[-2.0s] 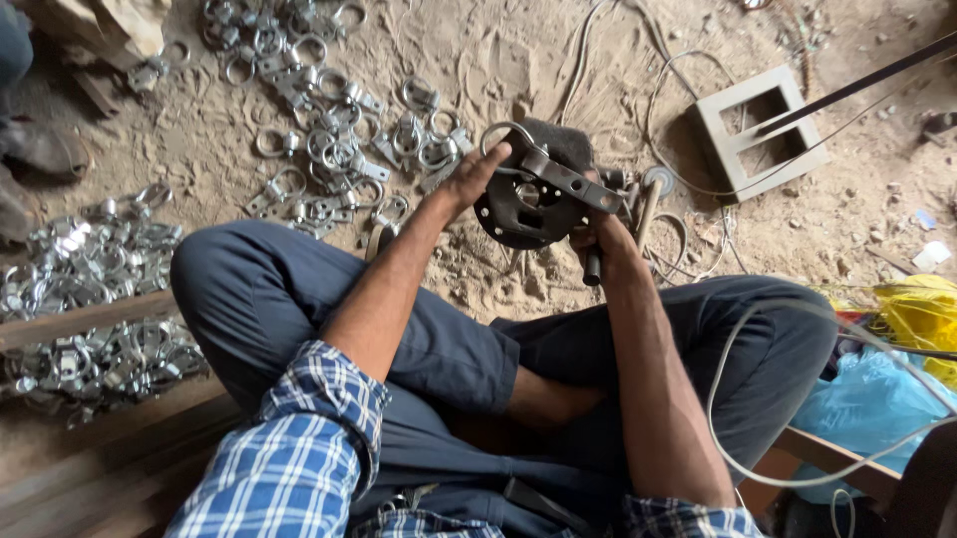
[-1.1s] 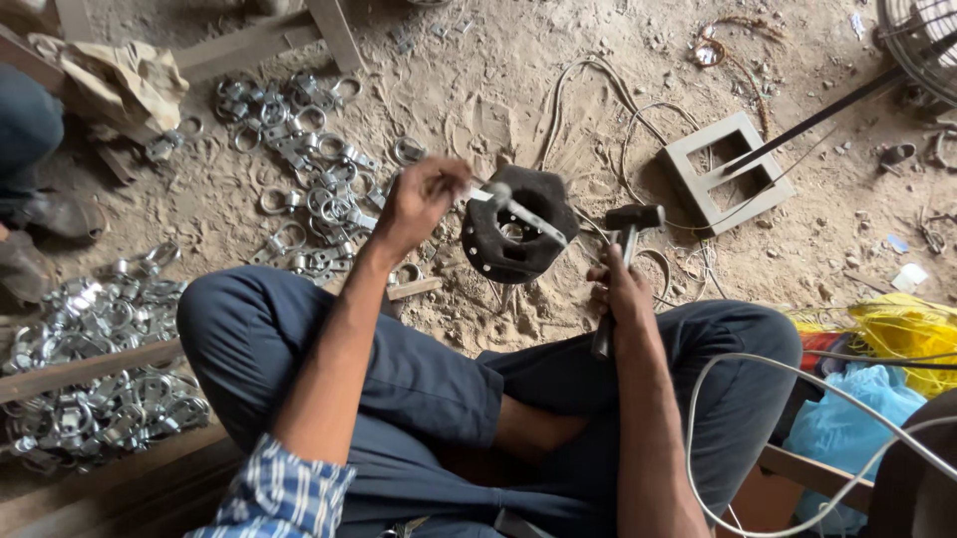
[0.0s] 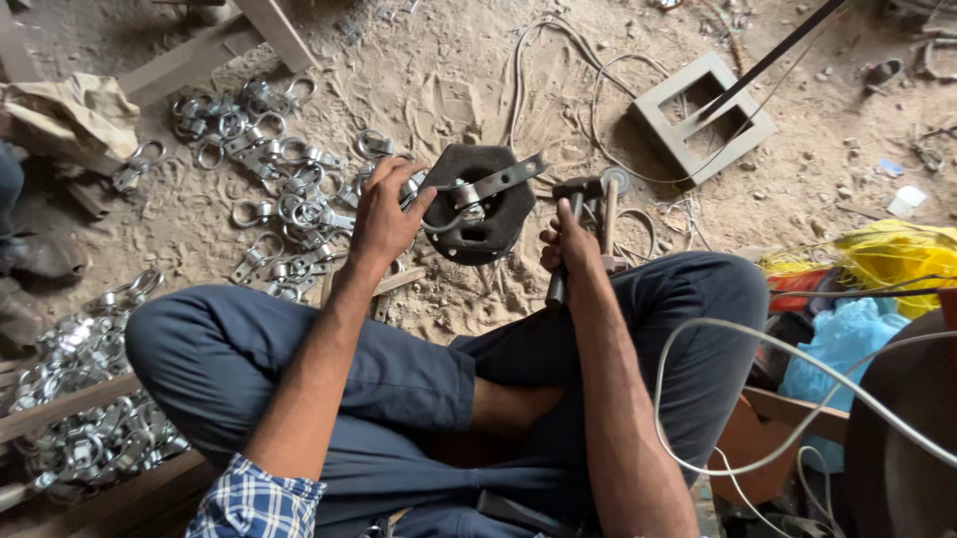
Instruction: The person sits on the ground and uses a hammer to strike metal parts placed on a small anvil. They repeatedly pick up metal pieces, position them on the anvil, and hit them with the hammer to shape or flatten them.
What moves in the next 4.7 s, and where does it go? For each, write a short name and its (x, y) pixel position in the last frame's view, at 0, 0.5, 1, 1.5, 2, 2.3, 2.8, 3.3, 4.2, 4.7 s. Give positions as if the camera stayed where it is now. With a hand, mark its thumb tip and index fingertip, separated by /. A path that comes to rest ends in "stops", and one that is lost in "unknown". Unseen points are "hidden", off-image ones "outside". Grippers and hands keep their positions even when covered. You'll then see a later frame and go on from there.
dark metal-handled hammer: (570, 227) (570, 230) (562, 233) (557, 225) (560, 219) (557, 215) (560, 215) (575, 224) (587, 228) (572, 190)
long metal strap with ring: (478, 190) (484, 192) (485, 190) (480, 195) (487, 196) (485, 196) (477, 199) (466, 206) (480, 200) (486, 202)
steel punch: (523, 514) (523, 514) (512, 432) (501, 346) (473, 178) (480, 184) (494, 191) (511, 206) (503, 197) (506, 196)
left hand: (434, 194)/(424, 166) (458, 241)/(459, 209) (522, 508)/(530, 501) (517, 376)/(529, 358) (508, 188)/(504, 177) (513, 189)/(507, 173) (518, 193)/(520, 183) (518, 208)/(513, 184) (518, 200)/(517, 189) (526, 198)/(526, 186)
right hand: (563, 204)/(554, 227) (572, 206)/(561, 232) (558, 202)/(550, 226) (547, 196)/(540, 223) (542, 198)/(539, 227) (540, 196)/(540, 224) (550, 204)/(540, 228) (571, 254)/(571, 250) (579, 235)/(565, 257) (539, 203)/(550, 214)

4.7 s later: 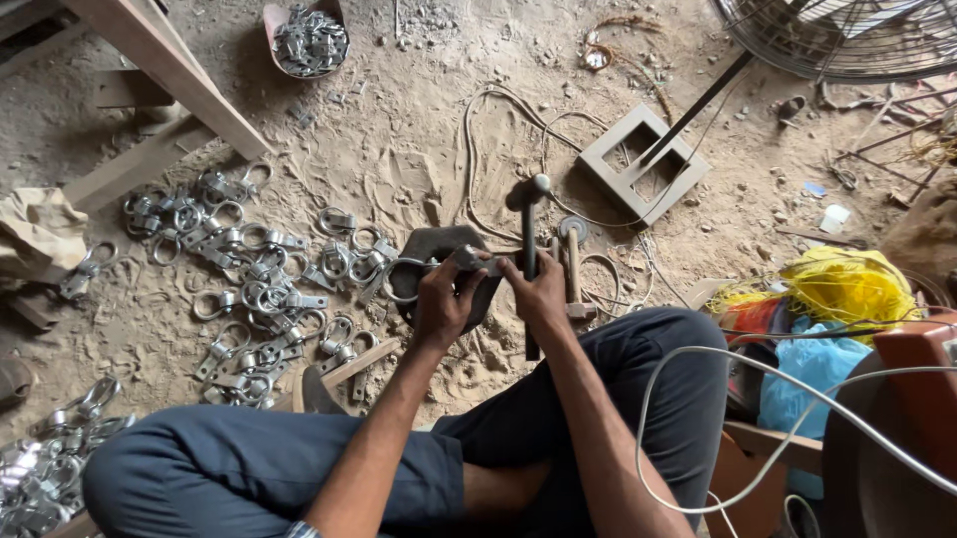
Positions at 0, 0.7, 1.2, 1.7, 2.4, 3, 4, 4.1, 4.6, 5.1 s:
dark metal-handled hammer: (529, 247) (522, 256) (523, 260) (539, 301) (571, 321) (578, 314) (549, 326) (539, 319) (568, 328) (576, 337)
steel punch: (465, 265) (454, 261) (464, 249) (479, 260) (469, 257) (457, 264) (478, 269) (476, 283) (478, 266) (466, 263)
left hand: (484, 269)/(482, 256) (479, 264)/(480, 253) (486, 265)/(480, 253) (482, 270)/(475, 245) (481, 269)/(473, 257) (481, 273)/(477, 258) (489, 279)/(477, 254) (490, 289)/(478, 265) (487, 278)/(480, 259) (488, 267)/(488, 256)
right hand: (499, 264)/(512, 272) (493, 267)/(505, 278) (494, 269)/(509, 284) (549, 333)/(543, 336) (579, 339)/(562, 368) (585, 323)/(560, 346) (544, 345)/(551, 366) (541, 350)/(548, 358) (574, 364)/(565, 372) (583, 352)/(571, 384)

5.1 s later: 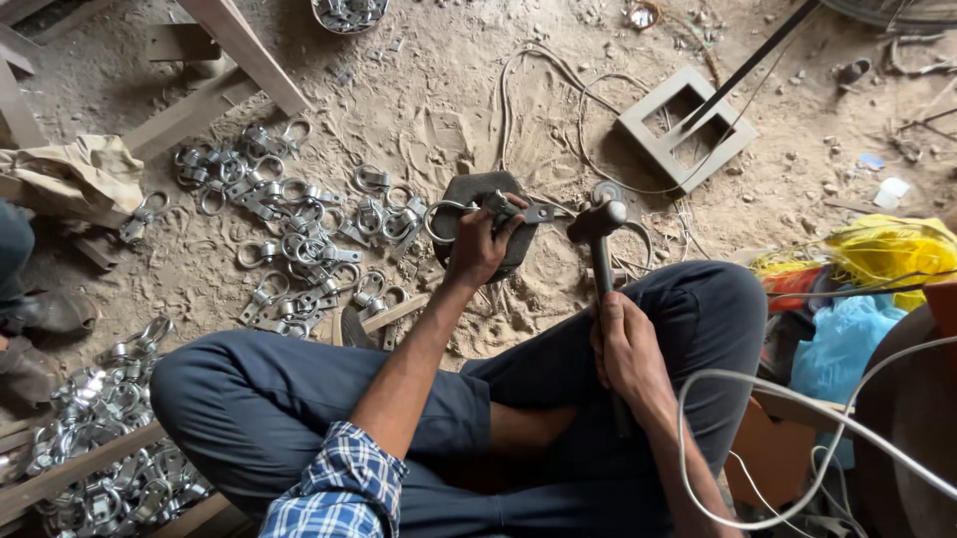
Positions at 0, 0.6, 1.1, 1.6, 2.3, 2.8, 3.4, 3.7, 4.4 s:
dark metal-handled hammer: (604, 279) (584, 250) (546, 282) (593, 194) (535, 196) (532, 201) (558, 213) (555, 209) (565, 209)
long metal strap with ring: (490, 217) (484, 233) (479, 218) (491, 207) (469, 219) (463, 223) (474, 221) stops
steel punch: (499, 208) (513, 226) (508, 212) (462, 163) (399, 206) (395, 210) (366, 189) (378, 192) (370, 207)
left hand: (521, 211)/(522, 203) (527, 229)/(523, 213) (523, 221)/(515, 199) (473, 174)/(481, 179) (428, 209)/(414, 218) (423, 213)/(418, 225) (413, 208)/(396, 196) (415, 222)/(397, 212) (395, 215)/(396, 226)
right hand: (611, 293)/(596, 326) (580, 284)/(596, 294) (559, 319)/(558, 320) (563, 198)/(565, 215) (520, 224)/(527, 223) (513, 229)/(521, 228) (535, 218)/(551, 238) (543, 214)/(544, 233) (538, 232)/(552, 237)

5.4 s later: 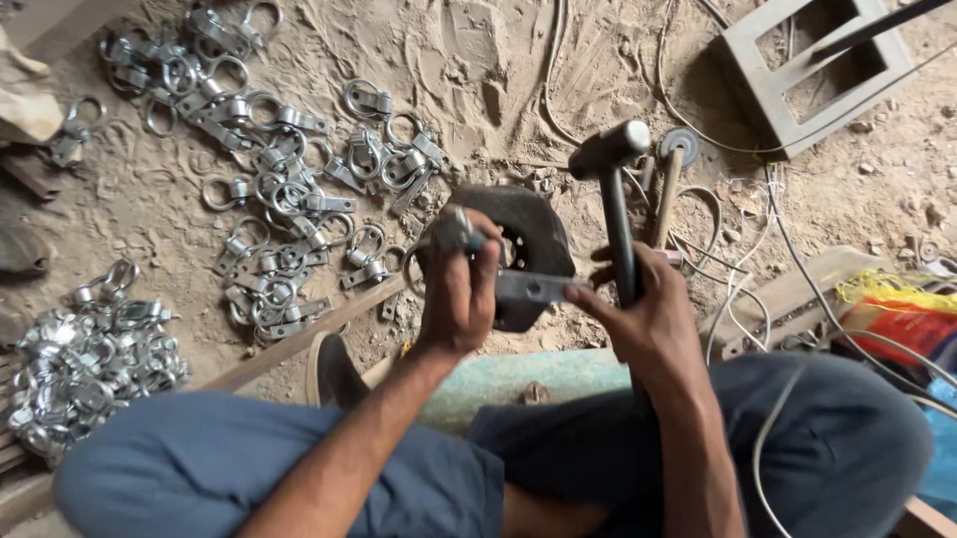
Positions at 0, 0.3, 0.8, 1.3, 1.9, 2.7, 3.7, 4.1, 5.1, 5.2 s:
dark metal-handled hammer: (619, 239) (630, 246) (642, 249) (642, 245) (632, 243) (631, 245) (621, 253) (620, 257) (622, 245) (621, 245)
long metal strap with ring: (501, 284) (509, 287) (511, 298) (500, 276) (489, 272) (489, 277) (517, 269) (509, 255) (511, 264) (509, 264)
steel punch: (459, 235) (484, 280) (442, 276) (449, 252) (418, 213) (415, 244) (468, 258) (425, 225) (493, 237) (511, 248)
left hand: (492, 241)/(493, 241) (509, 260)/(504, 253) (477, 258)/(475, 252) (479, 247)/(483, 245) (442, 232)/(461, 229) (450, 267)/(461, 252) (492, 275)/(489, 249) (458, 255)/(434, 230) (519, 257)/(525, 211) (533, 268)/(538, 217)
right hand: (563, 293)/(597, 261) (568, 302)/(603, 268) (578, 332)/(611, 278) (582, 292)/(615, 266) (574, 269)/(597, 267) (575, 270)/(604, 284) (593, 254)/(597, 269) (606, 243)/(608, 250) (580, 247)/(601, 273) (580, 247)/(601, 275)

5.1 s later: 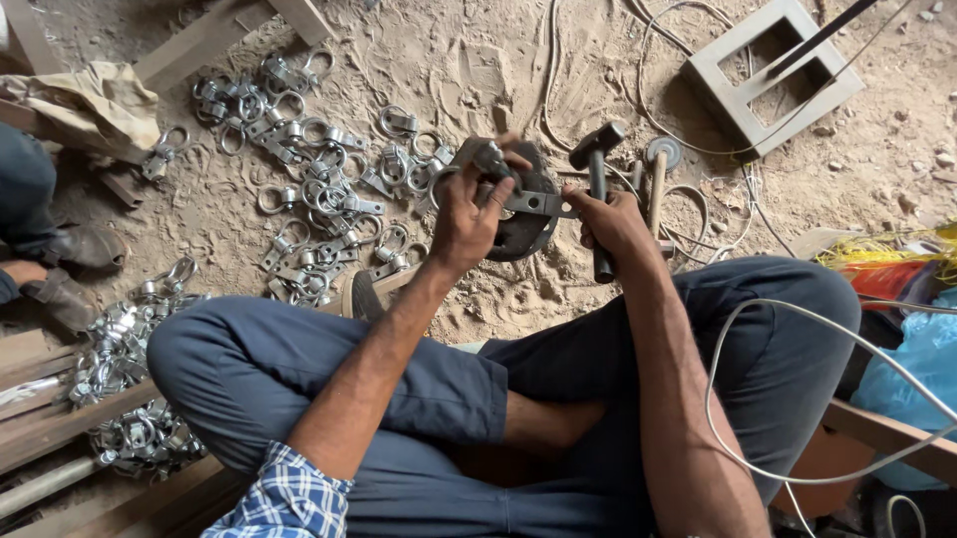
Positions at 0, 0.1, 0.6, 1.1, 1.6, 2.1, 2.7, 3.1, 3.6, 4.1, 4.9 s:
dark metal-handled hammer: (598, 187) (597, 188) (591, 191) (591, 189) (588, 189) (630, 185) (600, 244) (658, 274) (653, 275) (640, 275) (585, 282)
long metal strap with ring: (508, 199) (507, 198) (496, 198) (494, 197) (483, 197) (494, 200) (497, 203) (498, 207) (505, 205) (504, 210) (497, 211)
steel punch: (492, 163) (506, 171) (528, 173) (531, 170) (529, 166) (538, 176) (543, 176) (497, 186) (517, 219) (527, 231) (535, 222)
left hand: (513, 178)/(515, 140) (524, 186)/(526, 145) (540, 189)/(550, 159) (548, 189)/(551, 158) (546, 186)/(545, 173) (553, 192)/(545, 182) (552, 194)/(550, 184) (521, 200)/(523, 186) (542, 225)/(541, 205) (551, 228)/(548, 208) (548, 234)/(546, 207)
right hand: (564, 191)/(583, 215) (564, 191)/(584, 216) (561, 193)/(580, 228) (561, 192)/(577, 224) (559, 192)/(574, 224) (623, 214)/(621, 221) (601, 286)/(578, 290) (665, 284)/(630, 290) (661, 280)/(628, 286) (635, 297)/(617, 312) (582, 336)/(612, 311)

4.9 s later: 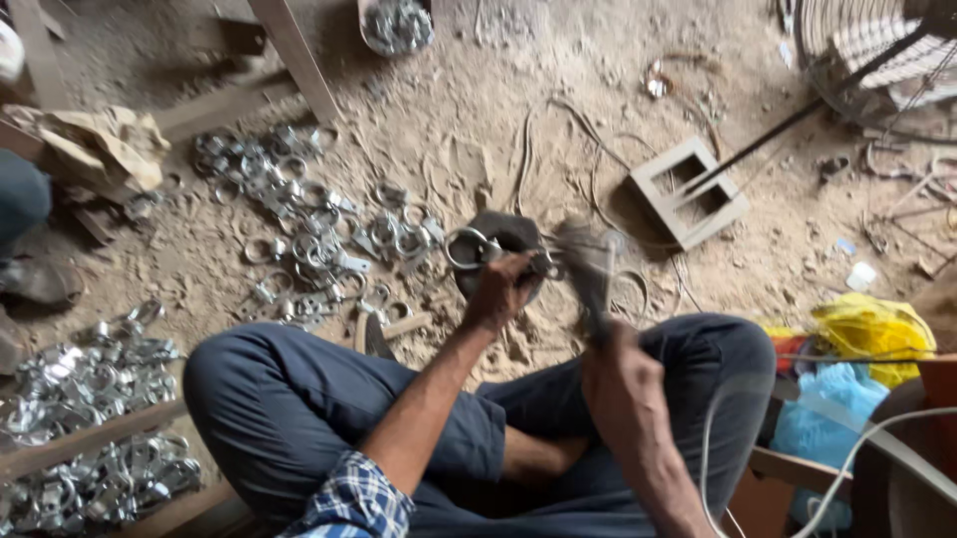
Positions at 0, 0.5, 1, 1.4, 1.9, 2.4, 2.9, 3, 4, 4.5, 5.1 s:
dark metal-handled hammer: (595, 299) (628, 333) (617, 326) (612, 328) (610, 327) (609, 324) (611, 322) (612, 323) (618, 317) (601, 268) (624, 318)
long metal strap with ring: (502, 256) (514, 248) (515, 249) (514, 251) (513, 250) (512, 247) (512, 247) (512, 248) (510, 244) (510, 246) (521, 242)
steel punch: (534, 266) (525, 242) (525, 235) (532, 226) (522, 220) (524, 224) (522, 224) (522, 225) (540, 241) (547, 246) (517, 207)
left hand: (544, 277)/(544, 254) (543, 249)/(545, 240) (544, 244)/(542, 236) (547, 239)/(546, 232) (537, 232)/(539, 230) (544, 236)/(543, 233) (541, 235)/(539, 232) (541, 235)/(539, 232) (556, 245)/(548, 238) (553, 248)/(545, 237) (535, 221)/(538, 216)
right hand: (594, 341)/(616, 321) (632, 349)/(610, 361) (624, 334)/(597, 347) (619, 336)/(592, 351) (618, 337)/(591, 350) (617, 332)/(589, 347) (621, 332)/(593, 348) (621, 332)/(593, 348) (623, 325)/(601, 345) (600, 313)/(606, 311) (631, 329)/(606, 350)

